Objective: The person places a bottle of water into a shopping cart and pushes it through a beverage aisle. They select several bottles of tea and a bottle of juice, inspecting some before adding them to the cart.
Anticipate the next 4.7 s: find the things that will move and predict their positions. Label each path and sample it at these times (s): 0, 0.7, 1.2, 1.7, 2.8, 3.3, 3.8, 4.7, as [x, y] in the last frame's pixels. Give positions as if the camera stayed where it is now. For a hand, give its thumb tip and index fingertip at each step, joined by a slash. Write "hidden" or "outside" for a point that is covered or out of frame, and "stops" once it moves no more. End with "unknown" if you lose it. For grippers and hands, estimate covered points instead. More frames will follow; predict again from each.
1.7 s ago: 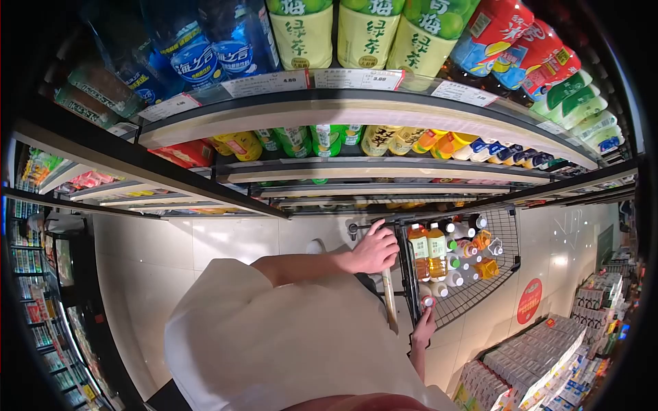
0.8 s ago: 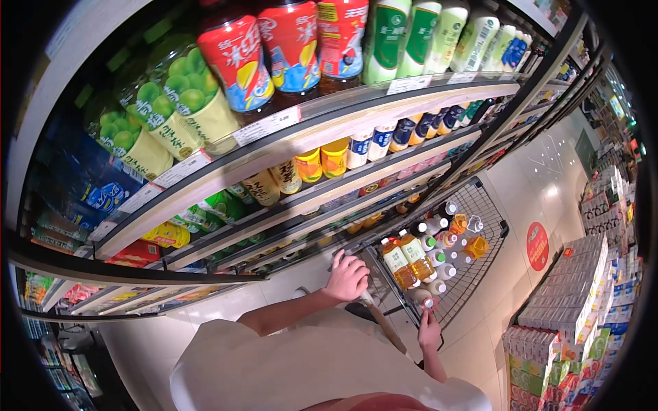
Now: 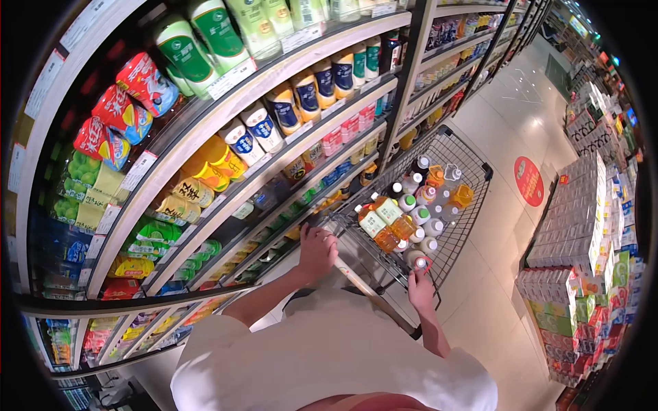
wire shopping cart: [416, 214] [442, 208] [450, 203] [449, 188] [462, 158] [474, 148] [484, 138] [500, 131]
left hand: [334, 246]/[335, 243] [360, 234]/[359, 232] [371, 228]/[370, 226] [372, 218]/[373, 216] [407, 181]/[406, 178] [428, 168]/[427, 166] [441, 155]/[442, 152] [461, 132]/[462, 129]
right hand: [411, 273]/[412, 275] [431, 262]/[431, 265] [440, 257]/[444, 251] [438, 250]/[436, 258] [466, 215]/[465, 220] [480, 203]/[480, 209] [490, 189]/[489, 194] [503, 167]/[502, 176]

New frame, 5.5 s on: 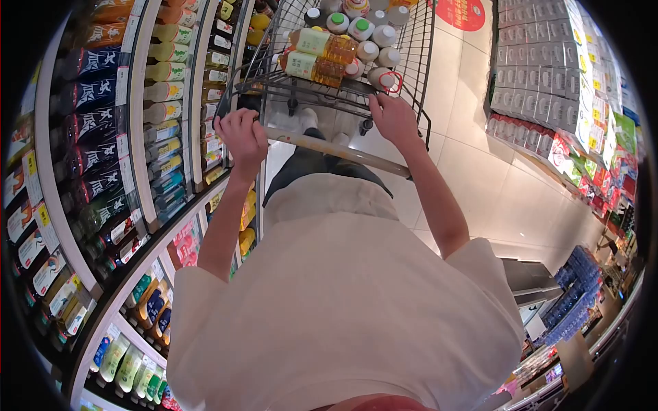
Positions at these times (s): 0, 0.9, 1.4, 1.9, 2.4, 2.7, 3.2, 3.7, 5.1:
wire shopping cart: [339, 46] outside outside outside outside outside outside outside outside
left hand: [257, 123]/[256, 113] [268, 71]/[265, 67] [273, 42]/[266, 44] [281, 18]/[276, 16] outside outside outside outside outside
right hand: [370, 99]/[379, 108] [385, 53]/[390, 62] [388, 33]/[395, 45] [394, 18]/[399, 29] outside/[406, 10] outside outside outside outside

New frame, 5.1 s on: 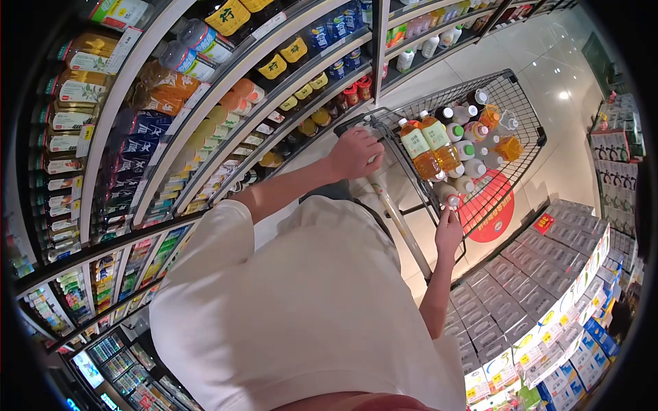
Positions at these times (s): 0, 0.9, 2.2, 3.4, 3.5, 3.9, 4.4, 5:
wire shopping cart: [458, 149] [461, 146] [455, 136] [449, 139] [447, 139] [454, 139] stops
yellow-label chrysanthemum tea bottle: hidden hidden hidden [287, 115] [290, 119] [274, 103] [298, 100] [299, 93]
left hand: [379, 156]/[376, 152] [385, 154]/[379, 150] [292, 106]/[286, 104] [291, 125]/[285, 120] [287, 127]/[283, 121] [261, 121]/[262, 109] [268, 97]/[274, 76] [280, 114]/[282, 74]
right hand: [448, 207]/[442, 214] [452, 206]/[452, 206] [379, 188]/[397, 184] [385, 186]/[396, 182] [385, 186]/[397, 181] [306, 148]/[329, 104] [290, 102]/[304, 98] [296, 93]/[321, 84]

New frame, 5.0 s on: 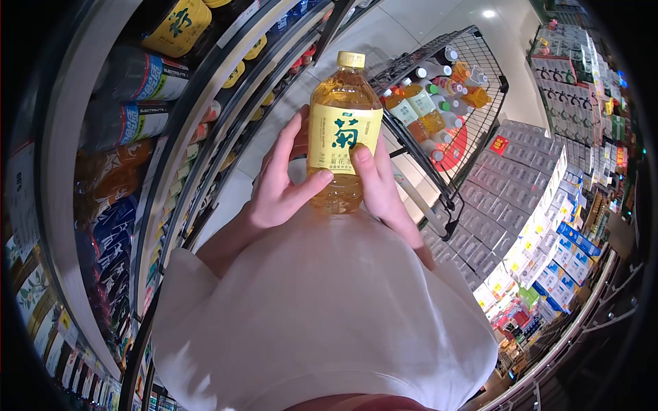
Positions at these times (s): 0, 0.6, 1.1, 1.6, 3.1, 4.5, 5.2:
wire shopping cart: [436, 108] [436, 108] [436, 108] [436, 108] [448, 117] [454, 115] [459, 118]
yellow-label chrysanthemum tea bottle: [343, 138] [333, 145] [358, 132] [439, 150] [439, 143] [440, 148] [430, 138]
left hand: [329, 173]/[302, 107] [322, 171]/[305, 112] [363, 151]/[353, 105] [386, 131]/[388, 107] [372, 126]/[373, 114] stops
right hand: [352, 147]/[353, 111] [340, 154]/[349, 118] [393, 130]/[377, 116] [469, 150]/[452, 141] [454, 139]/[451, 143] [449, 139]/[463, 146] [435, 136]/[459, 138]

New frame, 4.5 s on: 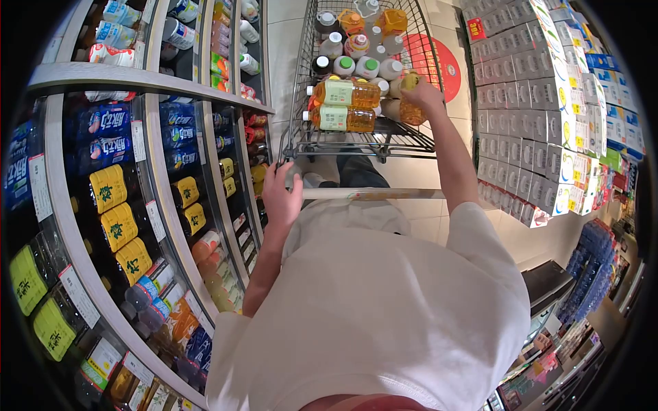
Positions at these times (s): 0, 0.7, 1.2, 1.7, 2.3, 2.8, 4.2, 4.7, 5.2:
wire shopping cart: [362, 82] [365, 82] [349, 80] [318, 109] [318, 109] [308, 103] [272, 152] [272, 152] [313, 111]
yellow-label chrysanthemum tea bottle: [411, 98] [393, 100] [401, 97] [395, 91] [396, 85] stops
yellow-label chrysanthemum tea bottle: hidden hidden hidden hidden hidden hidden [206, 271] [202, 280] [206, 230]
left hand: [295, 177]/[290, 164] [296, 177]/[290, 164] [296, 175]/[288, 163] [251, 200]/[243, 195] [232, 193]/[225, 201] [228, 183]/[221, 185] [221, 248]/[219, 221] [213, 244]/[225, 212] [292, 197]/[280, 174]
right hand: [400, 91]/[422, 80] [384, 103]/[409, 79] [391, 106]/[403, 90] [357, 128]/[361, 103] [338, 197]/[339, 173] [330, 196]/[337, 184] [273, 254]/[264, 210] [270, 266]/[261, 218] [295, 230]/[298, 163]

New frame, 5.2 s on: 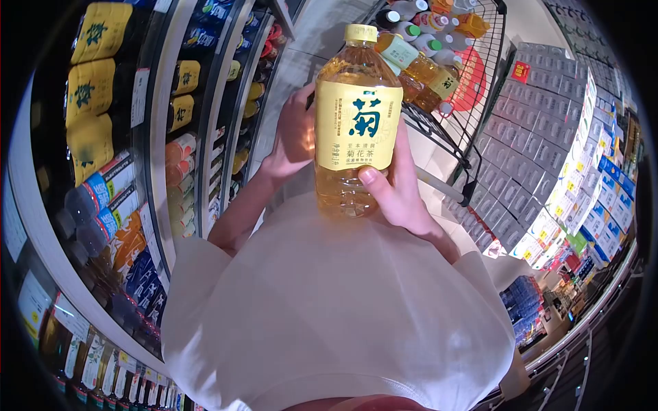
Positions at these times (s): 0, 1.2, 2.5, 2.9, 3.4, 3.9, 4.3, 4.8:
wire shopping cart: [427, 60] [474, 39] [475, 26] [477, 25] [484, 17] [486, 5] outside outside
yellow-label chrysanthemum tea bottle: [357, 123] [541, 41] [494, 50] [515, 51] [547, 41] stops
left hand: [328, 130]/[326, 98] [335, 71]/[344, 54] [339, 55]/[346, 43] [341, 53]/[349, 43] [352, 41]/[353, 37] [364, 20]/[362, 20] outside outside
right hand: [354, 171]/[381, 98] [474, 69]/[467, 41] [453, 56]/[448, 52] [468, 74]/[476, 64] [478, 103]/[482, 93] [483, 86]/[487, 78] [489, 78]/[495, 67] [498, 72]/[503, 67]

